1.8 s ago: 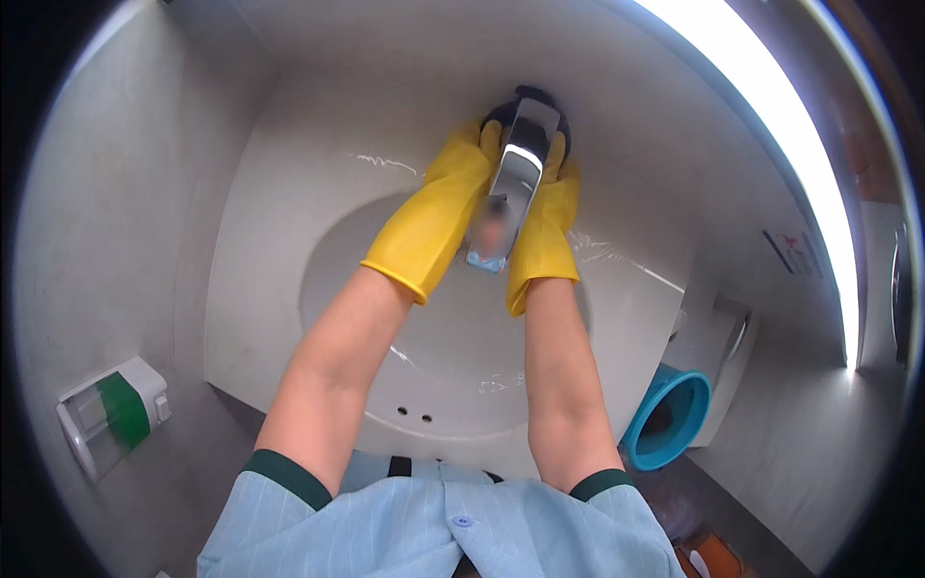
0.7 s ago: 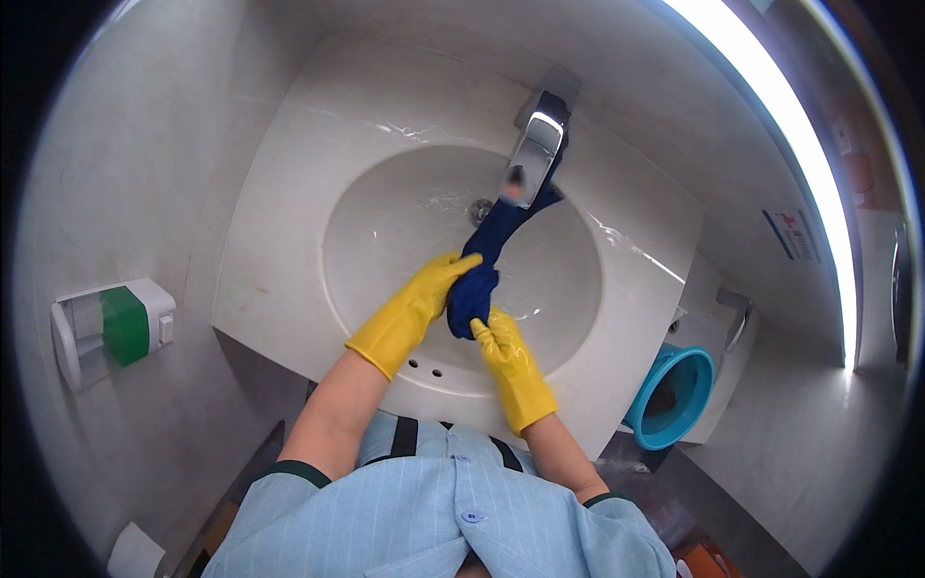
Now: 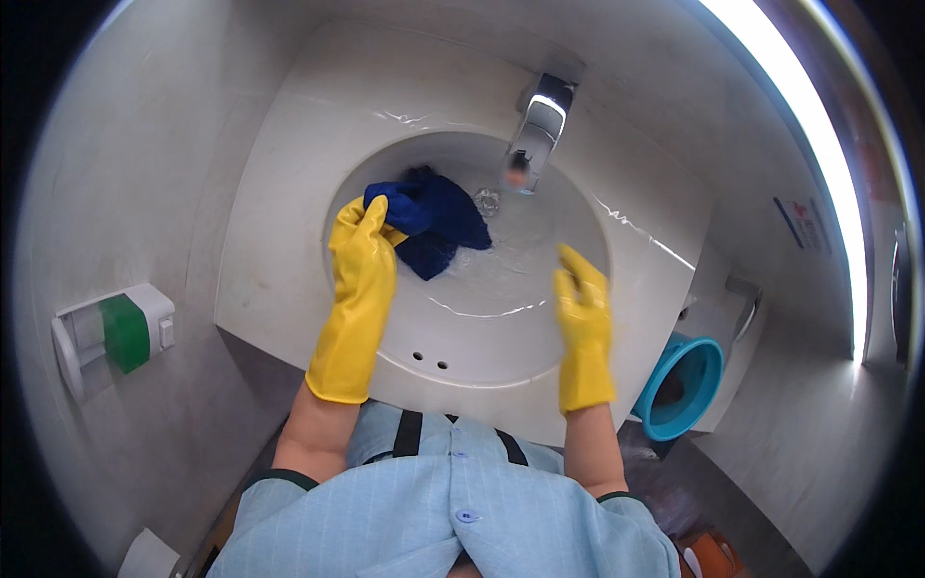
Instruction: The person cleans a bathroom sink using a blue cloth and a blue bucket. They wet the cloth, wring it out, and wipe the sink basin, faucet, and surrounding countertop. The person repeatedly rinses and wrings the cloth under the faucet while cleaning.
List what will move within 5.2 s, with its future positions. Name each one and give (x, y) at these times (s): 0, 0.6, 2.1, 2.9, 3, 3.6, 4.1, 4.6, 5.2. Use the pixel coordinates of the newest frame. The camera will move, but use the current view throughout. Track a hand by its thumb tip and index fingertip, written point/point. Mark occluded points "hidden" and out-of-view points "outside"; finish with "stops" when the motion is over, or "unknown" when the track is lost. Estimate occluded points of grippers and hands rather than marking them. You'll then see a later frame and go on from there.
dark blue cloth: (431, 220) (436, 224) (547, 263) (492, 239) (476, 232) (470, 315) (470, 309) (455, 276) (439, 359)
left hand: (377, 198)/(381, 195) (349, 207)/(349, 208) (450, 235)/(456, 204) (410, 246)/(406, 236) (407, 250)/(411, 252) (445, 223)/(498, 259) (461, 249)/(485, 258) (357, 215)/(378, 221) (393, 285)/(435, 255)
right hand: (553, 277)/(567, 250) (519, 251)/(527, 240) (461, 248)/(475, 208) (515, 254)/(512, 226) (513, 252)/(514, 229) (501, 382)/(483, 348) (540, 382)/(486, 342) (541, 305)/(532, 274) (523, 314)/(516, 288)

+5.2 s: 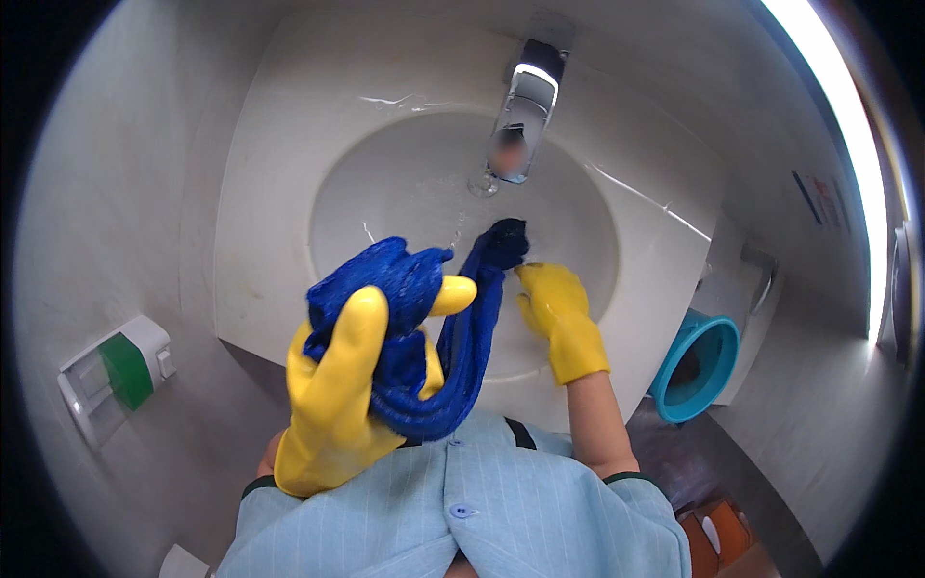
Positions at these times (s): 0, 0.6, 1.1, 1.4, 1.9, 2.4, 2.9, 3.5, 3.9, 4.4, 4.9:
dark blue cloth: (434, 361) (376, 359) (341, 333) (450, 221) (457, 212) (461, 298) (502, 301) (485, 281) (497, 281) (487, 279) (486, 312)
left hand: (351, 323)/(402, 274) (213, 411)/(180, 303) (442, 266)/(317, 142) (428, 180)/(418, 166) (443, 230)/(457, 263) (450, 225)/(500, 265) (454, 254)/(474, 261) (461, 300)/(537, 278) (483, 304)/(526, 303) (463, 314)/(458, 273) (481, 259)/(509, 304)
right hand: (526, 296)/(517, 269) (555, 223)/(549, 202) (450, 308)/(424, 269) (497, 235)/(505, 213) (493, 225)/(489, 188) (453, 419)/(407, 401) (605, 309)/(562, 261) (527, 247)/(465, 227) (502, 230)/(491, 221) (483, 237)/(485, 234) (459, 409)/(462, 392)

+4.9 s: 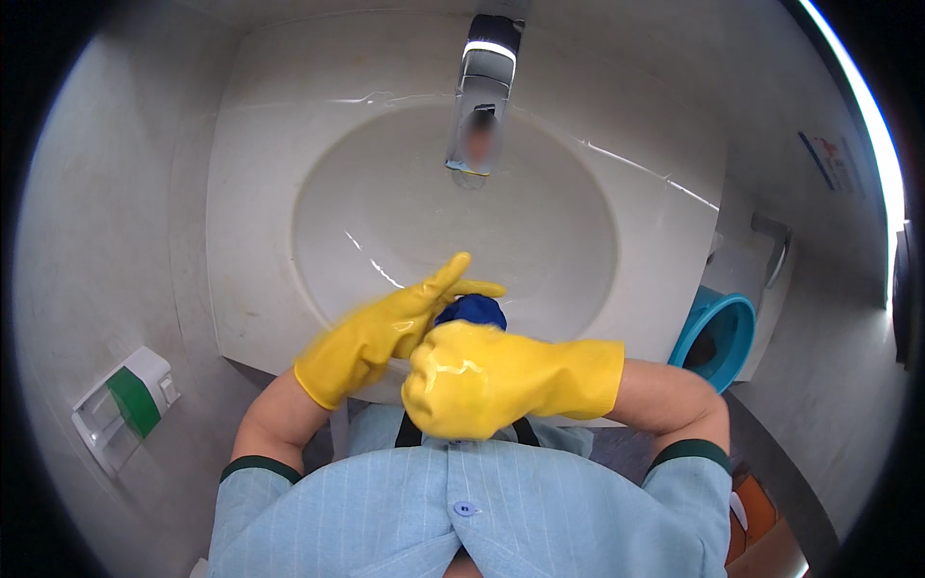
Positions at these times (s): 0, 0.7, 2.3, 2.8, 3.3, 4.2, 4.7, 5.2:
dark blue cloth: (474, 312) (462, 290) (483, 275) (548, 354) (500, 313) (529, 360) (488, 343) (427, 279)
left hand: (464, 256)/(502, 299) (451, 274)/(435, 239) (477, 365)/(486, 354) (432, 271)/(468, 271) (512, 285)/(526, 283) (535, 459)/(564, 456) (513, 409)/(521, 401) (425, 387)/(444, 398)
right hand: (451, 415)/(454, 397) (514, 236)/(489, 228) (476, 240)/(464, 231) (490, 332)/(485, 312) (468, 439)/(464, 422) (507, 328)/(463, 327) (462, 297)/(459, 311) (440, 292)/(440, 298)

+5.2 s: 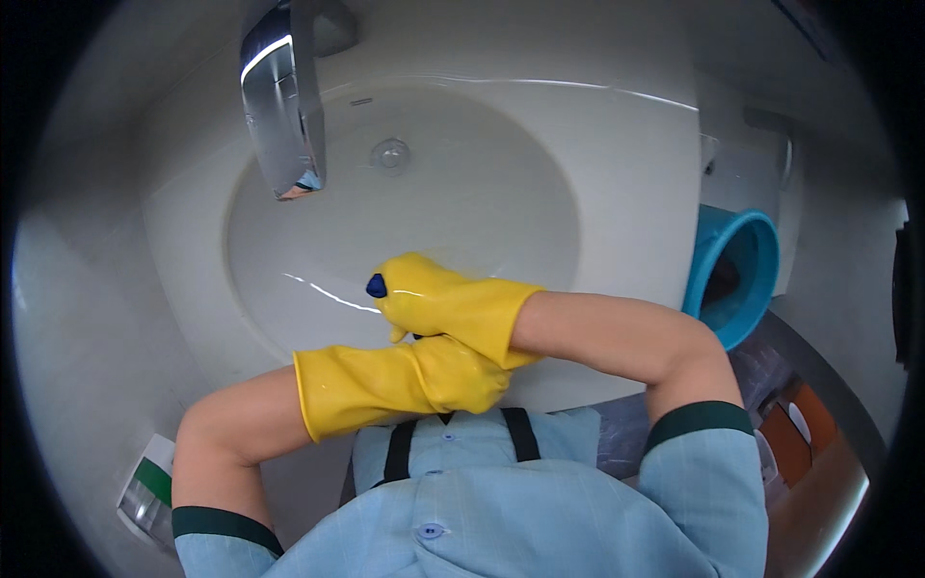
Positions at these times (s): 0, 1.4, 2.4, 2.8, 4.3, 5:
dark blue cloth: (379, 288) (499, 317) (491, 326) (499, 319) (603, 429) (607, 439)
turquoise plastic bucket: (733, 275) (667, 247) (689, 250) (749, 284) (550, 409) (484, 396)
left hand: (416, 394)/(440, 400) (470, 282)/(452, 261) (475, 288)/(459, 265) (486, 280)/(469, 256) (657, 433)/(676, 409) (636, 431)/(648, 421)
right hand: (382, 304)/(388, 308) (675, 315)/(669, 304) (720, 317)/(710, 315) (781, 345)/(780, 338) (560, 426)/(558, 427) (482, 412)/(479, 412)

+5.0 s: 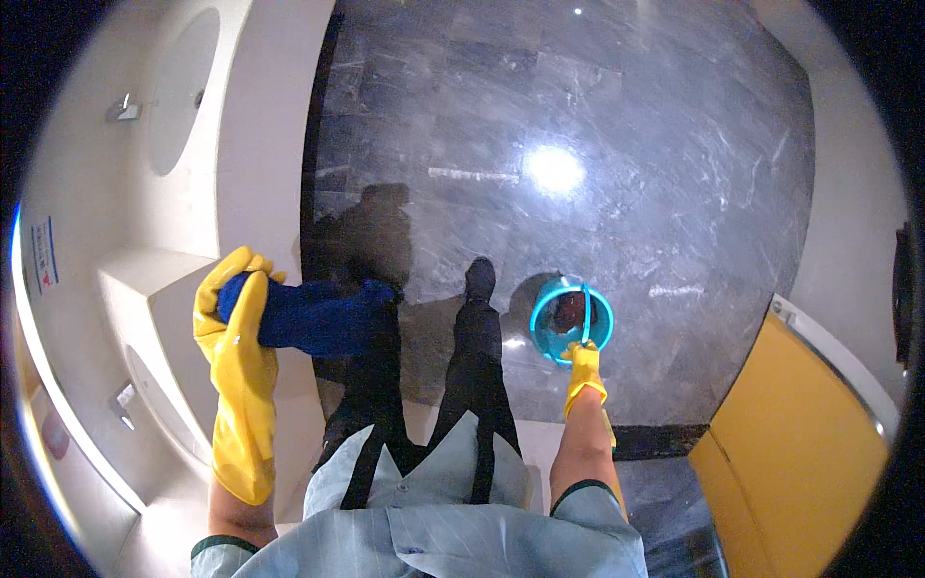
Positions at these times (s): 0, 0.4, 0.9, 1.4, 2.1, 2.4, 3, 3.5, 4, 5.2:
dark blue cloth: (309, 315) (367, 290) (315, 232) (147, 131) (166, 137) (158, 112) (129, 139) (135, 161) (79, 234) (206, 198)
turquoise plastic bucket: (571, 321) (564, 322) (550, 319) stops
left hand: (250, 283)/(239, 256) (303, 250)/(296, 223) (283, 218)/(299, 203) (228, 162)/(273, 154) (151, 102)/(161, 90) (149, 145)/(170, 139) (164, 195)/(212, 131) (130, 215)/(141, 210) (73, 282)/(88, 282) (214, 194)/(209, 218)
right hand: (570, 341)/(572, 343) (538, 324)/(546, 312) (331, 200)/(319, 171) (144, 96)/(159, 89) (179, 85)/(175, 82) (168, 43)/(146, 71) unknown

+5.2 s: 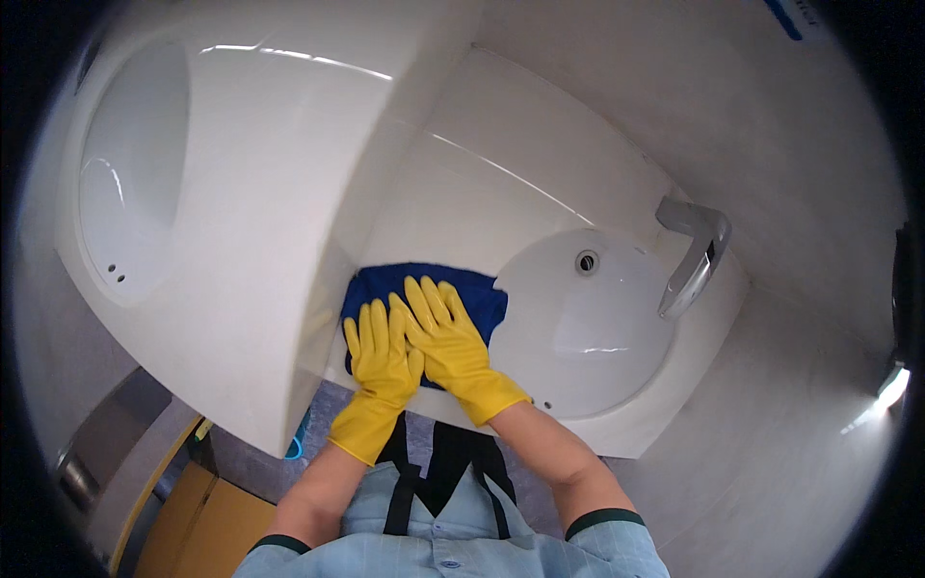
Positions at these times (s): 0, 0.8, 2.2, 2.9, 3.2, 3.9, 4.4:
dark blue cloth: (426, 311) (563, 177) (644, 402) (671, 313) (681, 316) (670, 319) (672, 356)
left hand: (421, 339)/(397, 302) (567, 173)/(569, 123) (640, 420)/(658, 404) (658, 298)/(663, 270) (682, 314)/(688, 282) (643, 317)/(652, 287) (667, 381)/(678, 355)
right hand: (413, 333)/(403, 292) (556, 163)/(574, 129) (637, 407)/(657, 402) (659, 294)/(677, 269) (684, 313)/(696, 290) (650, 312)/(672, 285) (667, 366)/(686, 349)

